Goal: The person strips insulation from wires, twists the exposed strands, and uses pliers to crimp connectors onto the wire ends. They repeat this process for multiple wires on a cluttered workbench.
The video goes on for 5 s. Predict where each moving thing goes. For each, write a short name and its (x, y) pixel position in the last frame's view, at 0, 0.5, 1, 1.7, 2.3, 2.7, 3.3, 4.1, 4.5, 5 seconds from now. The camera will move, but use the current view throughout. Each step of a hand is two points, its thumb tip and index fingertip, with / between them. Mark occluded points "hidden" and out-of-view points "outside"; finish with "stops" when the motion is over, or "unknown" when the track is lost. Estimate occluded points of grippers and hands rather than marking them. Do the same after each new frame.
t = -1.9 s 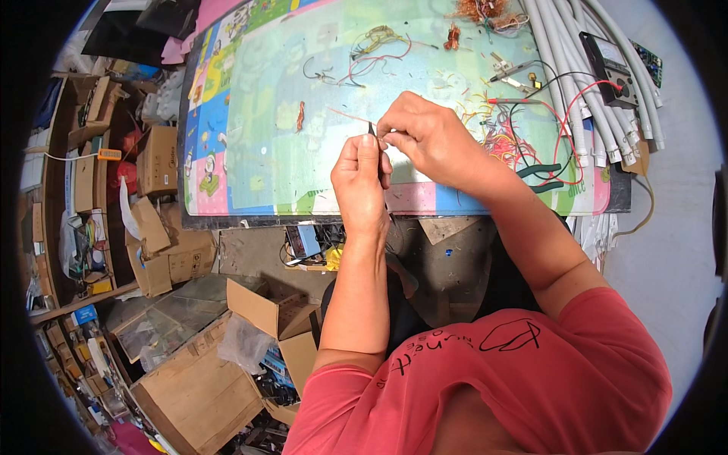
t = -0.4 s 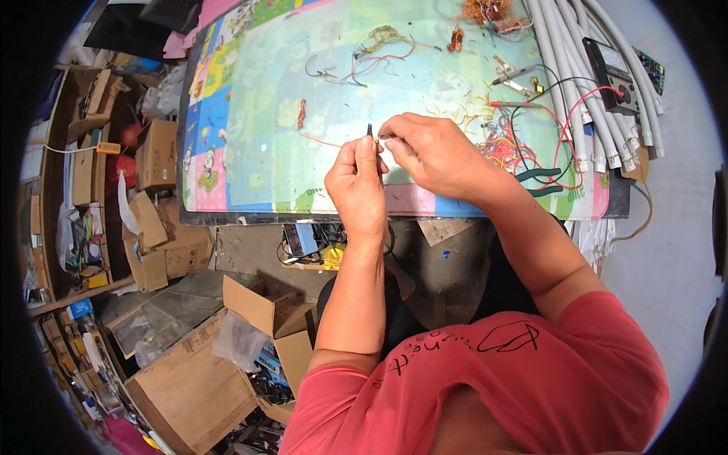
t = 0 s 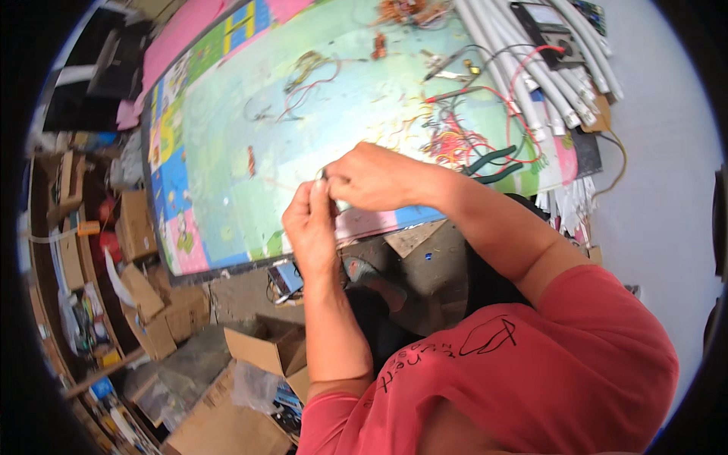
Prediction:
black metal scissors: (330, 202) (323, 187) (267, 208) (308, 183) (318, 200) (322, 179) (313, 187) (323, 195) (325, 201) (323, 174)
thin orange-red wire: (287, 188) (292, 185) (282, 181) (315, 183) (324, 185) (329, 191) hidden hidden (322, 184) hidden
left hand: (317, 180)/(333, 190) (314, 186)/(330, 196) (251, 188)/(270, 198) (301, 181)/(315, 194) (307, 177)/(324, 189) (315, 176)/(330, 190) (307, 181)/(323, 197) (309, 178)/(327, 192) (311, 177)/(328, 187) (323, 177)/(331, 183)
right hand: (333, 191)/(349, 189) (327, 195)/(342, 197) (352, 143)/(359, 151) (327, 190)/(325, 188) (330, 178)/(327, 173) (334, 178)/(336, 183) (326, 184)/(329, 182) (330, 179)/(336, 177) (331, 179)/(336, 177) (332, 174)/(341, 172)

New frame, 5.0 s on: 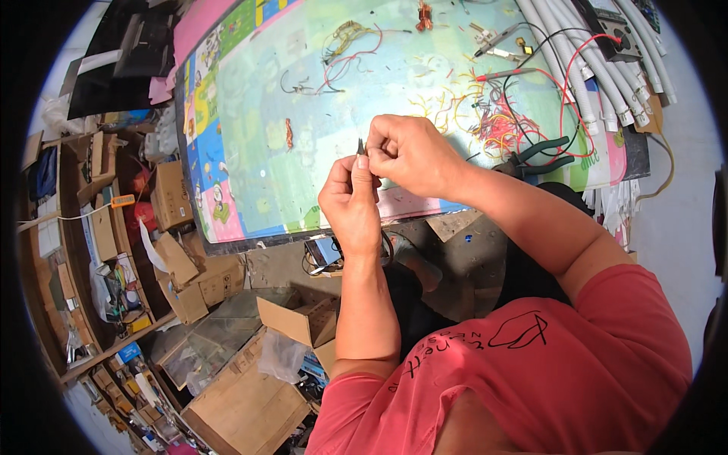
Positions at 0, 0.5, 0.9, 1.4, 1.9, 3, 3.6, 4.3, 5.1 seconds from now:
black metal scissors: (362, 152) (363, 182) (355, 190) (347, 190) (357, 202) (340, 203) (306, 211) (305, 225) (314, 213)
thin orange-red wire: hidden hidden hidden (349, 173) (360, 174) (350, 178) (332, 179) (332, 195) (344, 175)
left hand: (361, 157)/(371, 163) (354, 157)/(366, 167) (345, 162)/(355, 174) (336, 169)/(350, 180) (350, 172)/(362, 184) (330, 173)/(343, 188) (290, 180)/(306, 183) (273, 186)/(287, 181) (293, 180)/(309, 176)
right hand: (371, 154)/(381, 152) (369, 163)/(374, 161) (370, 171)/(374, 165) (369, 173)/(369, 169) (370, 180)/(384, 182) (369, 185)/(370, 184) (368, 179)/(373, 195) (385, 185)/(386, 208) (489, 123)/(494, 116)

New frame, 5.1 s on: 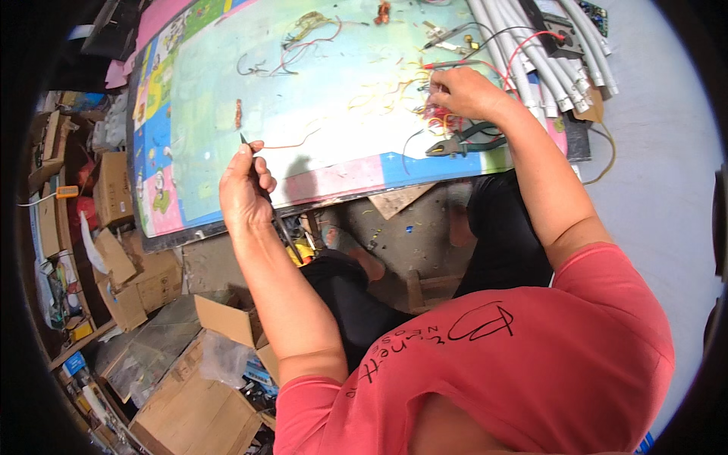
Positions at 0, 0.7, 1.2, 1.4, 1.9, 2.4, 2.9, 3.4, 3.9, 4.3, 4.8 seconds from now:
black metal scissors: (258, 182) (280, 187) (289, 188) (293, 191) (297, 129) (310, 130) (297, 137) (300, 130) (290, 120) (299, 122) (296, 120)
thin orange-red wire: (291, 144) (313, 139) (331, 144) (329, 148) (322, 140) (341, 152) (315, 140) (344, 148) (332, 149) (334, 151) (328, 141)
green-handled pliers: (464, 142) (464, 142) (463, 153) (454, 143) (387, 146) (362, 163) (359, 171) (350, 174) (336, 182) (329, 184) (335, 182)
left hand: (241, 145)/(257, 145) (261, 134)/(276, 135) (264, 146)/(283, 144) (270, 148)/(287, 147) (302, 126)/(307, 138) (313, 132)/(319, 148) (313, 142)/(311, 145) (312, 135)/(312, 135) (293, 135)/(292, 132) stops
right hand: (433, 102)/(438, 98) (480, 135)/(466, 119) (473, 161)/(470, 138) (463, 148)/(464, 135) (420, 151)/(417, 141) (407, 163)/(399, 144) (405, 172)/(401, 154) (398, 177)/(403, 162) (384, 182)/(398, 170) (377, 186)/(389, 187) (378, 190)/(393, 189)

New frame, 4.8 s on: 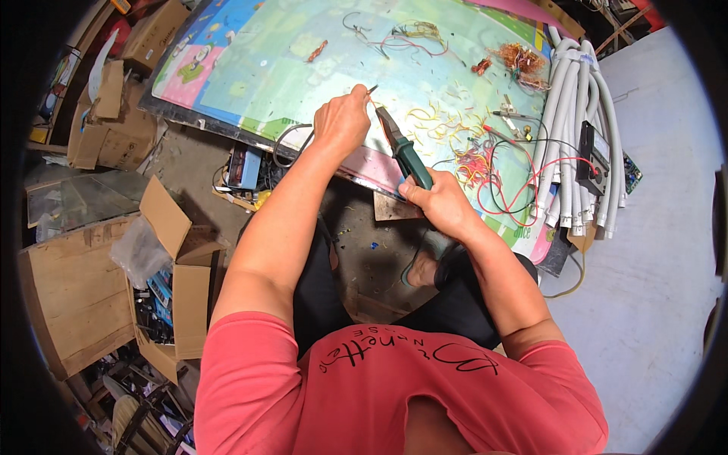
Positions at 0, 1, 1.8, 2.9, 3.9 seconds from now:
black metal scissors: (371, 90) (374, 93) (384, 102) (316, 81) (385, 90)
thin orange-red wire: (381, 125) (382, 128) (387, 134) (351, 103) (392, 128)
green-handled pliers: (404, 149) (409, 155) (410, 146) (420, 162) (416, 142)
left hand: (364, 100)/(360, 101) (369, 100)/(362, 101) (375, 110)/(369, 109) (313, 88)/(310, 90) (378, 100)/(378, 89)
right hand: (402, 187)/(412, 195) (411, 193)/(412, 199) (411, 184)/(416, 189) (417, 199)/(423, 203) (415, 185)/(420, 186)

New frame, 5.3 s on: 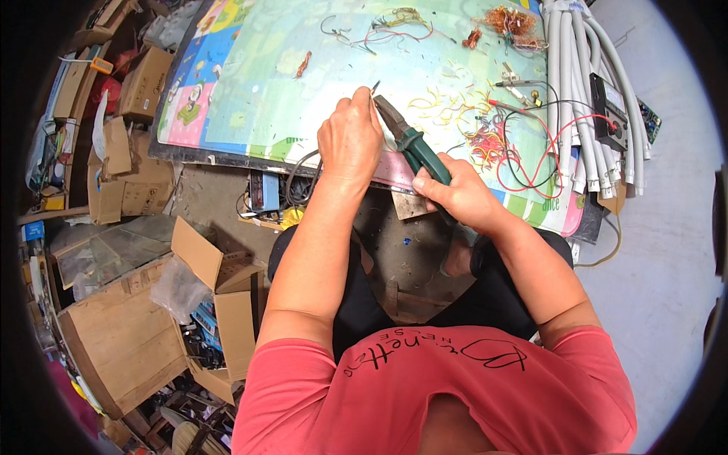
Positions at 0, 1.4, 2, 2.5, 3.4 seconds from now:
black metal scissors: (374, 89) (370, 69) (351, 77) (361, 86) (368, 99)
thin orange-red wire: (384, 136) (405, 123) (380, 122) (369, 94) (375, 70)
green-handled pliers: (411, 141) (422, 135) (415, 159) (413, 135) (418, 133)
left hand: (370, 103)/(365, 96) (368, 83)/(365, 68) (351, 90)/(345, 77) (360, 95)/(352, 105) (362, 109)/(361, 103)
right hand: (415, 182)/(424, 190) (426, 180)/(432, 179) (438, 200)/(443, 190) (432, 176)/(438, 167) (445, 167)/(448, 154)

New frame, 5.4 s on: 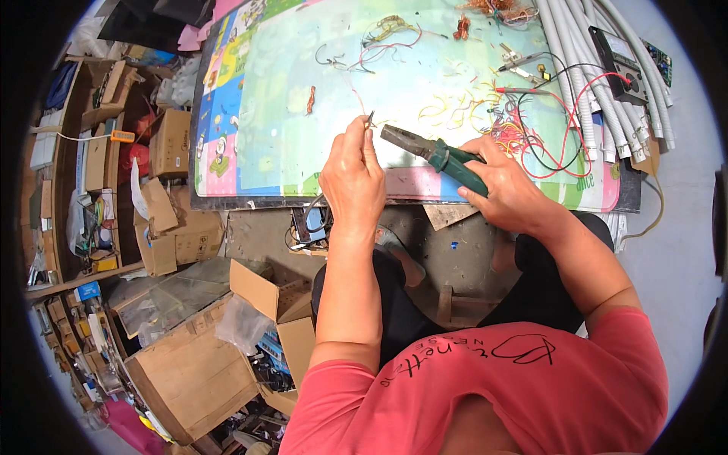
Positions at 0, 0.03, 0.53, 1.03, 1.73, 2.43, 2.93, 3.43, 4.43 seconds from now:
black metal scissors: (369, 121) (369, 120) (376, 119) (379, 118) (372, 123) (287, 127) (364, 117) (374, 118) (384, 116)
thin orange-red wire: (357, 97) (362, 99) (378, 96) (370, 92) (376, 129) (317, 142) (371, 132) (381, 135) (390, 129)
green-handled pliers: (439, 156) (440, 156) (438, 157) (440, 159) (438, 162) (448, 178) (441, 157) (443, 155) (437, 161)
left hand: (366, 132)/(365, 120) (367, 132)/(367, 119) (370, 135)/(368, 121) (372, 136)/(371, 119) (368, 137)/(369, 125) (297, 139)/(302, 136) (358, 135)/(357, 124) (363, 138)/(364, 125) (380, 128)/(377, 126)
right hand: (465, 191)/(463, 174) (465, 191)/(463, 174) (466, 194)/(464, 175) (465, 194)/(464, 176) (463, 194)/(466, 182) (469, 212)/(473, 200) (469, 195)/(470, 178) (471, 188)/(475, 174) (452, 200)/(465, 198)

